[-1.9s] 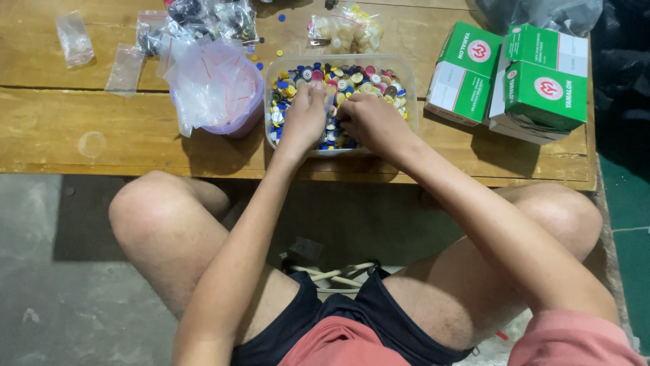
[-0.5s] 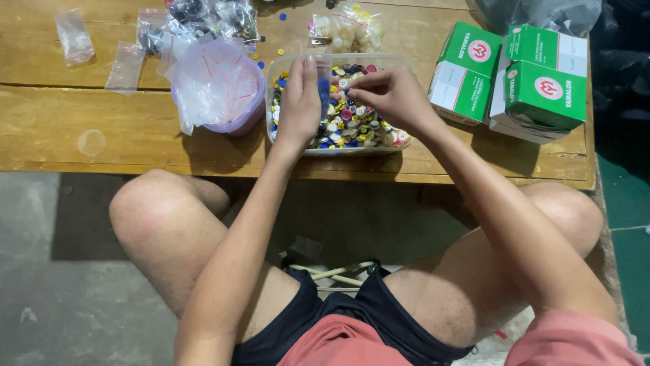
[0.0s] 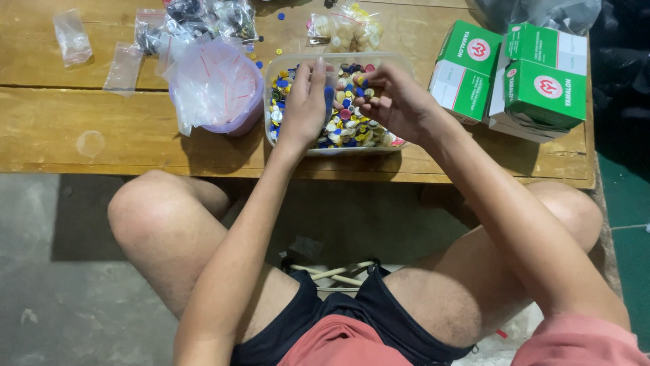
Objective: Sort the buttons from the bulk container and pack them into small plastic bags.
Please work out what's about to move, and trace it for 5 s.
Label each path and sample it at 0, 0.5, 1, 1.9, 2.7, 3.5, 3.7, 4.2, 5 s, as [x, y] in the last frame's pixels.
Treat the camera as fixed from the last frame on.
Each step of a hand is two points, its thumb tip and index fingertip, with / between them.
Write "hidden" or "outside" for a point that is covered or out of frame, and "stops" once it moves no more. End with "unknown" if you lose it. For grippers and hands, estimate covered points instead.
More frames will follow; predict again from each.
small clear zip bag of blue buttons: [329, 91] [326, 89] [326, 90] [324, 91] [348, 133] [340, 145] [319, 99] [345, 117] [341, 112]
small handful of blue buttons: [361, 93] [363, 98] [363, 99] [367, 104] hidden [380, 106] [379, 116] [371, 123] [367, 122]
left hand: [320, 62]/[334, 72] [357, 90]/[341, 73] [359, 95]/[339, 76] [352, 90]/[344, 81] [368, 142]/[354, 125] [352, 159]/[353, 157] [346, 97]/[347, 91] [365, 126]/[365, 111] [358, 119]/[361, 107]
right hand: [366, 78]/[359, 80] [356, 82]/[346, 89] [355, 84]/[349, 93] [363, 91]/[344, 84] [402, 80]/[385, 73] [383, 97]/[366, 77] [381, 105]/[364, 82] [378, 115]/[364, 86] [365, 114]/[359, 89]

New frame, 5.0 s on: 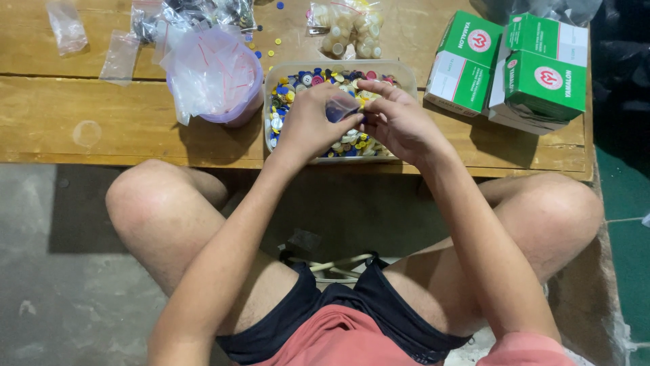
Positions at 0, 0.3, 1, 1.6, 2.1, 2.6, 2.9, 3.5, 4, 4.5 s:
small clear zip bag of blue buttons: [339, 109] [337, 108] [333, 107] [336, 107] [317, 92] [319, 98] [344, 108] [345, 105] [332, 91] [330, 103]
small handful of blue buttons: [366, 119] [363, 118] hidden hidden [358, 116] [368, 103] [380, 85] hidden hidden hidden
left hand: [357, 116]/[360, 104] [358, 110]/[360, 102] [355, 115]/[358, 105] [357, 110]/[354, 103] [341, 88]/[336, 83] [347, 95]/[335, 88] [374, 120]/[362, 110] [369, 117]/[361, 100] [356, 82]/[347, 81] [339, 76]/[324, 77]
right hand: [365, 110]/[358, 85] [363, 108]/[358, 85] [357, 110]/[357, 87] [362, 107]/[357, 87] [364, 112]/[354, 87] [377, 96]/[371, 77] [387, 74]/[391, 52] [363, 85]/[365, 56] [377, 75]/[380, 61] [346, 131]/[343, 107]

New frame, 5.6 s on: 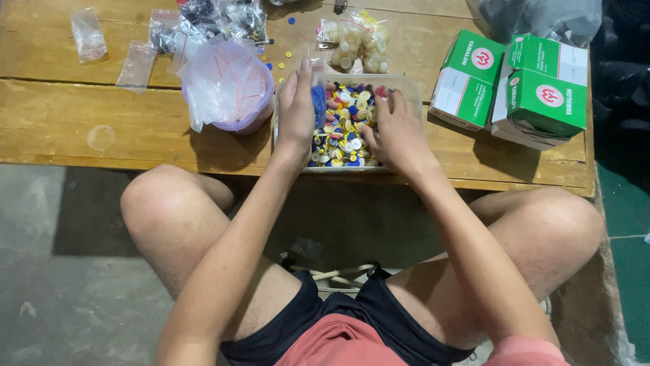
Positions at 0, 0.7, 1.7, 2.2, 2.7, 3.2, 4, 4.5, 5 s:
small clear zip bag of blue buttons: [319, 99] [320, 100] [326, 102] [327, 103] [330, 104] [339, 104] [351, 112] [342, 106] [339, 109]
left hand: [304, 61]/[324, 68] [304, 59]/[326, 72] [314, 62]/[332, 74] [318, 64]/[332, 79] [321, 66]/[335, 83] [363, 106]/[349, 80] [366, 123]/[363, 100] [366, 95]/[347, 81] [346, 73]/[337, 73]
right hand: [361, 126]/[379, 97] [349, 138]/[352, 132] [348, 122]/[351, 119] [370, 116]/[358, 112] [368, 130]/[364, 123] [374, 100]/[377, 97] [378, 107]/[362, 88] [384, 122]/[378, 110] [377, 113]/[374, 110]

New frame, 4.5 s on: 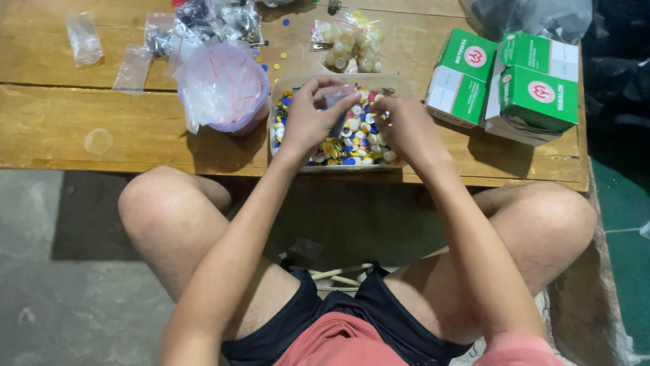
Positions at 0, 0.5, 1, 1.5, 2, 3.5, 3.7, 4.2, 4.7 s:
small clear zip bag of blue buttons: [337, 107] [334, 110] [329, 104] [338, 107] [339, 105] [352, 114] [345, 105] [331, 101] [336, 103]
left hand: [361, 96]/[342, 82] [341, 74]/[332, 75] [347, 87]/[325, 87] [360, 111]/[353, 91] [362, 108]/[355, 88] [370, 130]/[371, 111] [369, 101]/[366, 99] [341, 70]/[342, 74] [351, 79]/[350, 79]
right hand: [380, 123]/[374, 111] [373, 114]/[370, 111] [372, 116]/[371, 111] [365, 109]/[360, 103] [380, 106]/[373, 99] [361, 103]/[361, 100] [393, 78]/[389, 71] [381, 118]/[383, 107] [371, 116]/[373, 113]

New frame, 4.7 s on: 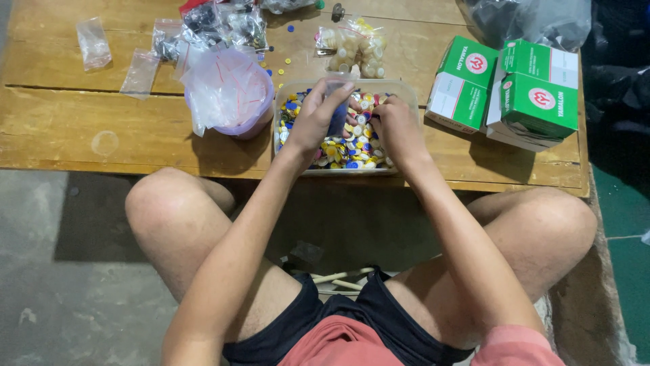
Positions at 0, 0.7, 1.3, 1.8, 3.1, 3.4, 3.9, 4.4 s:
small clear zip bag of blue buttons: [338, 107] [349, 114] [354, 111] [347, 103] [343, 103] [343, 101] [347, 100] [348, 108]
left hand: [352, 83]/[352, 84] [359, 92]/[365, 90] [380, 119]/[374, 84] [355, 81]/[356, 75] [364, 110]/[348, 84] [364, 112]/[351, 82] [369, 108]/[361, 77] [372, 114]/[365, 88]
right hand: [372, 120]/[373, 117] [385, 90]/[378, 84] [379, 89]/[373, 86] [394, 83]/[390, 77] [364, 113]/[360, 96] [367, 109]/[361, 97] [380, 95]/[373, 88] [383, 84]/[374, 78]

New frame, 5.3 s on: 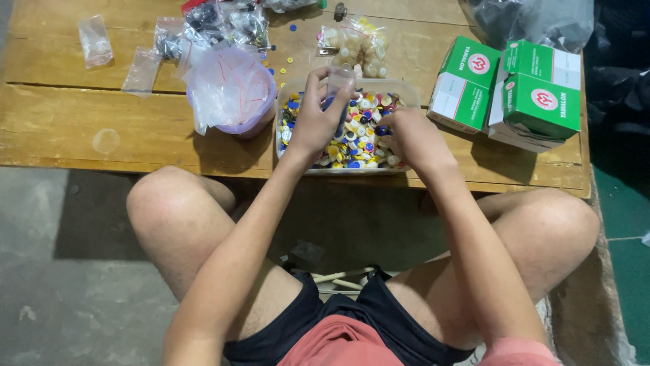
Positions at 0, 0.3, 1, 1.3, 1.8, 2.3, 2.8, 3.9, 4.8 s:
small clear zip bag of blue buttons: [338, 100] [337, 97] [347, 105] [342, 102] [349, 109] [353, 114] [328, 99] [326, 98] [331, 99]
left hand: [352, 85]/[342, 74] [359, 91]/[341, 71] [370, 119]/[352, 80] [362, 112]/[349, 81] [369, 116]/[360, 89] [368, 121]/[365, 90] [321, 69]/[338, 73] [350, 89]/[337, 82] [353, 94]/[335, 81]
right hand: [386, 141]/[379, 126] [379, 138]/[384, 141] [372, 114]/[373, 105] [370, 108]/[370, 100] [376, 98]/[374, 86] [378, 101]/[365, 90] [334, 148]/[327, 144] [355, 135]/[353, 136] [354, 151]/[354, 149]

